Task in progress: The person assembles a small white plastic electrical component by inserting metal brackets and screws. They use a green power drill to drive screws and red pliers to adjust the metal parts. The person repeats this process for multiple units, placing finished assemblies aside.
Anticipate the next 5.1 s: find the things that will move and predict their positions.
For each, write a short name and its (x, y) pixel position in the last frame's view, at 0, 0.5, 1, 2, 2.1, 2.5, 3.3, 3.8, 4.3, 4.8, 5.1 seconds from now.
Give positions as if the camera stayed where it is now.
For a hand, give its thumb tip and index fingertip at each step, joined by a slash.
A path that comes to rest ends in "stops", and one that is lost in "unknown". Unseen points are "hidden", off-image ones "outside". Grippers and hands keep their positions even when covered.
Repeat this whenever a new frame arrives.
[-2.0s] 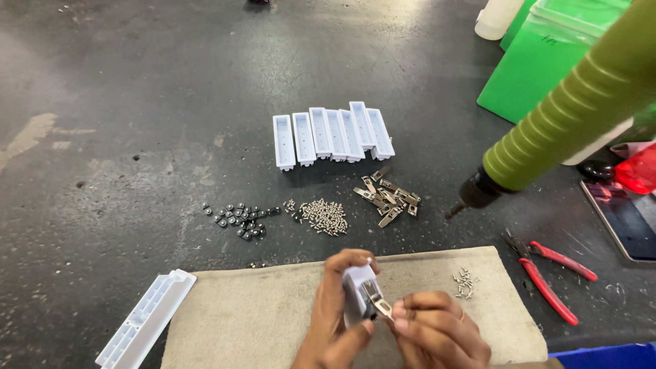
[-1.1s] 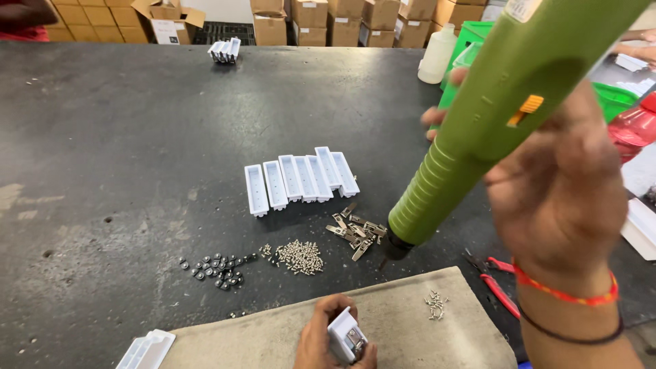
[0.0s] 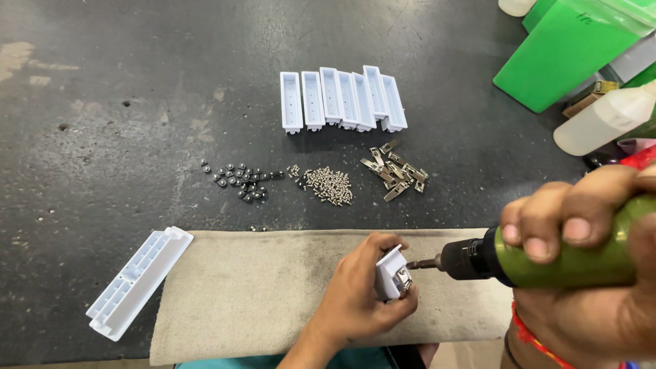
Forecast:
green electric screwdriver: (574, 251) (553, 241) (534, 213) (595, 147) (611, 141) outside (613, 219) (602, 187) (588, 157) (593, 189) (601, 100)
white plastic housing: (391, 274) (391, 265) (391, 256) (383, 259) (387, 257) (387, 259) (391, 263) (394, 266) (388, 269) (390, 269) (393, 272)
metal bracket: (403, 280) (404, 273) (401, 266) (390, 268) (395, 267) (395, 269) (402, 275) (404, 277) (397, 280) (401, 284) (404, 288)
left hand: (413, 288)/(401, 243) (411, 280)/(400, 239) (413, 266)/(398, 238) (408, 276)/(396, 242) (411, 275)/(396, 239) (414, 277)/(397, 239) (414, 281)/(401, 243) (415, 281)/(403, 246) (416, 281)/(402, 262) (451, 311)/(392, 267) (452, 310)/(392, 273)
right hand: (611, 247)/(607, 216) (584, 223)/(584, 204) (545, 192)/(558, 170) outside/(632, 65) outside/(628, 69) outside outside/(647, 193) outside/(618, 125) outside/(574, 117) outside/(578, 143) outside/(540, 128)

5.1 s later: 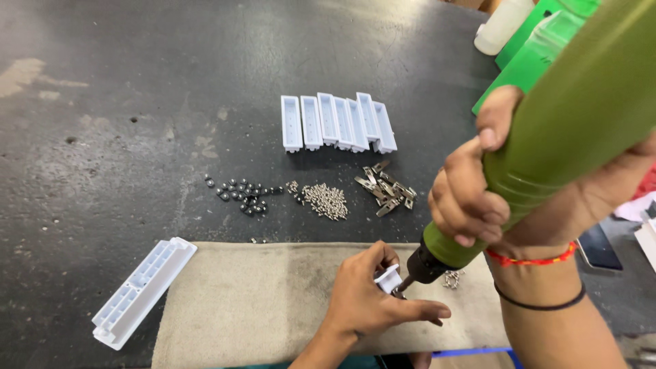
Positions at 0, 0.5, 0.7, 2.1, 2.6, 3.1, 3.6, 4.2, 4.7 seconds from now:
green electric screwdriver: (554, 133) (582, 182) (571, 222) (593, 164) (572, 189) (507, 94) (472, 88) (576, 186) (584, 159)
white plastic housing: (388, 280) (379, 281) (376, 278) (379, 273) (380, 281) (383, 273) (381, 269) (360, 272) (382, 274)
metal bracket: (399, 294) (386, 283) (388, 281) (392, 273) (394, 281) (397, 276) (395, 274) (373, 273) (398, 272)
left hand: (441, 313)/(387, 281) (385, 263)/(377, 264) (408, 293)/(380, 264) (399, 293)/(387, 277) (398, 301)/(385, 284) (403, 293)/(397, 272) (401, 292)/(389, 275) (391, 290)/(375, 272) (406, 286)/(385, 267)
right hand: (651, 137)/(509, 153) (645, 172)/(594, 132) (613, 216)/(581, 199) (628, 214)/(571, 165) (586, 239)/(537, 192) (532, 196)/(481, 180) (518, 170)/(460, 163) (543, 264)/(553, 225) (401, 290)/(410, 264)

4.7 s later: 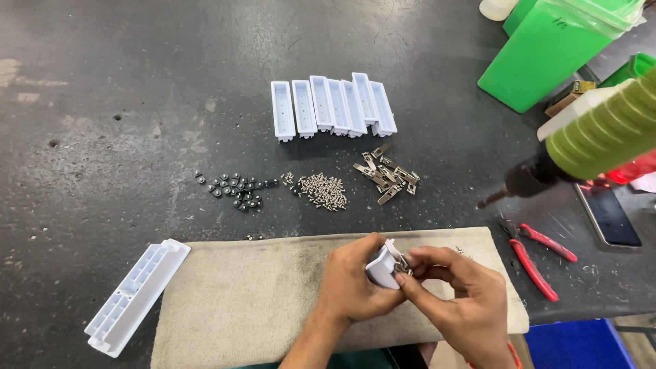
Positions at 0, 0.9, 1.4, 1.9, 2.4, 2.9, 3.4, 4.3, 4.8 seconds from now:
green electric screwdriver: (605, 133) (572, 70) (558, 230) (534, 122) (558, 93) (592, 67) (399, 164) (596, 40) (596, 40)
white plastic housing: (383, 266) (364, 277) (363, 276) (368, 278) (369, 272) (363, 254) (339, 255) (371, 261) (376, 264)
metal bracket: (400, 264) (378, 277) (379, 275) (383, 279) (385, 272) (377, 255) (354, 259) (388, 260) (393, 254)
left hand: (408, 279)/(386, 260) (395, 295)/(379, 272) (393, 294)/(381, 270) (394, 295)/(379, 275) (397, 288)/(380, 271) (396, 273)/(385, 251) (366, 264)/(360, 251) (402, 268)/(377, 247) (399, 274)/(381, 250)
right hand: (403, 283)/(412, 255) (545, 99)/(544, 68) (544, 240)/(537, 224) (473, 219)/(455, 186) (485, 232)/(460, 192) (464, 220)/(448, 183) (422, 266)/(392, 238) (419, 270)/(426, 244) (394, 267)/(401, 248)

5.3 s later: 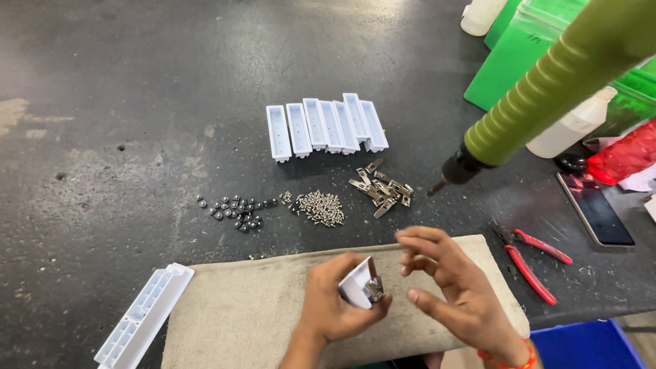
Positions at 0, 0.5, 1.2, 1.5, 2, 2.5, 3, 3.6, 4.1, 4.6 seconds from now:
white plastic housing: (358, 284) (357, 289) (345, 256) (358, 265) (369, 275) (374, 284) (377, 288) (374, 284) (369, 285) (365, 282)
metal bracket: (374, 284) (373, 293) (356, 266) (367, 271) (381, 281) (386, 290) (390, 294) (388, 292) (384, 292) (394, 299)
red-handled pliers: (527, 255) (527, 255) (527, 255) (527, 255) (531, 247) (473, 300) (446, 275) (428, 279) (424, 277) (409, 260)
left hand: (388, 299)/(373, 274) (383, 304)/(373, 259) (379, 271)/(348, 231) (385, 280)/(362, 239) (392, 295)/(371, 252) (399, 299)/(377, 262) (400, 302)/(379, 260) (401, 290)/(378, 264) (397, 290)/(373, 264) (392, 298)/(371, 278)
right hand: (412, 298)/(402, 253) (380, 298)/(378, 269) (378, 305)/(376, 293) (481, 270)/(501, 237) (515, 268)/(525, 231) (463, 333)/(441, 283) (460, 334)/(427, 272) (440, 329)/(418, 286) (431, 324)/(410, 280) (429, 304)/(403, 266)

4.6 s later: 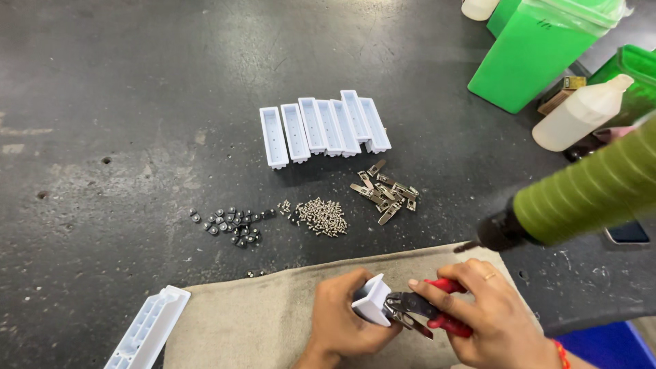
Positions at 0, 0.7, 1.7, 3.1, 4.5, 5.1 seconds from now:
white plastic housing: (372, 300) (359, 296) (363, 283) (388, 319) (409, 340) (371, 287)
metal bracket: (404, 318) (376, 304) (375, 274) (395, 318) (419, 343) (384, 275)
red-handled pliers: (428, 309) (417, 293) (440, 332) (444, 353) outside (527, 261)
left hand: (401, 317)/(378, 296) (382, 314)/(367, 302) (403, 292)/(365, 275) (396, 312)/(381, 303) (412, 343)/(408, 318) (396, 303)/(384, 271)
right hand: (440, 321)/(413, 283) (443, 297)/(404, 272) (440, 350)/(425, 296) outside/(419, 332) outside/(458, 330) (507, 275)/(508, 234)

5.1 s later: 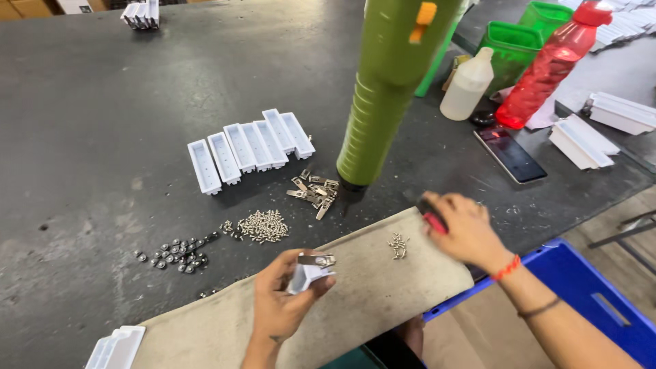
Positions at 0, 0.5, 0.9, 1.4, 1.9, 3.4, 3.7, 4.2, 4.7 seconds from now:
white plastic housing: (308, 274) (320, 283) (317, 279) (317, 299) (326, 303) (323, 297) (320, 301) (326, 302) (340, 304)
metal bracket: (317, 260) (337, 275) (320, 271) (323, 294) (338, 301) (336, 293) (328, 291) (337, 296) (354, 295)
red-handled pliers: (433, 215) (418, 207) (418, 207) (418, 207) (418, 207) (418, 207) (452, 232) (450, 234) (395, 331)
left hand: (331, 281)/(317, 256) (342, 299)/(338, 261) (300, 267)/(326, 266) (303, 285)/(331, 284) (322, 294)/(341, 289) (361, 307)/(328, 272) (353, 298)/(325, 268) (362, 307)/(329, 289) (358, 306)/(348, 294)
right hand: (432, 234)/(424, 199) (365, 295)/(357, 268) (330, 321)/(334, 310) (357, 303)/(347, 280) (352, 326)/(324, 275) (372, 250)/(364, 240) (445, 217)/(447, 200) (468, 236)/(443, 228) (401, 338)/(392, 329)

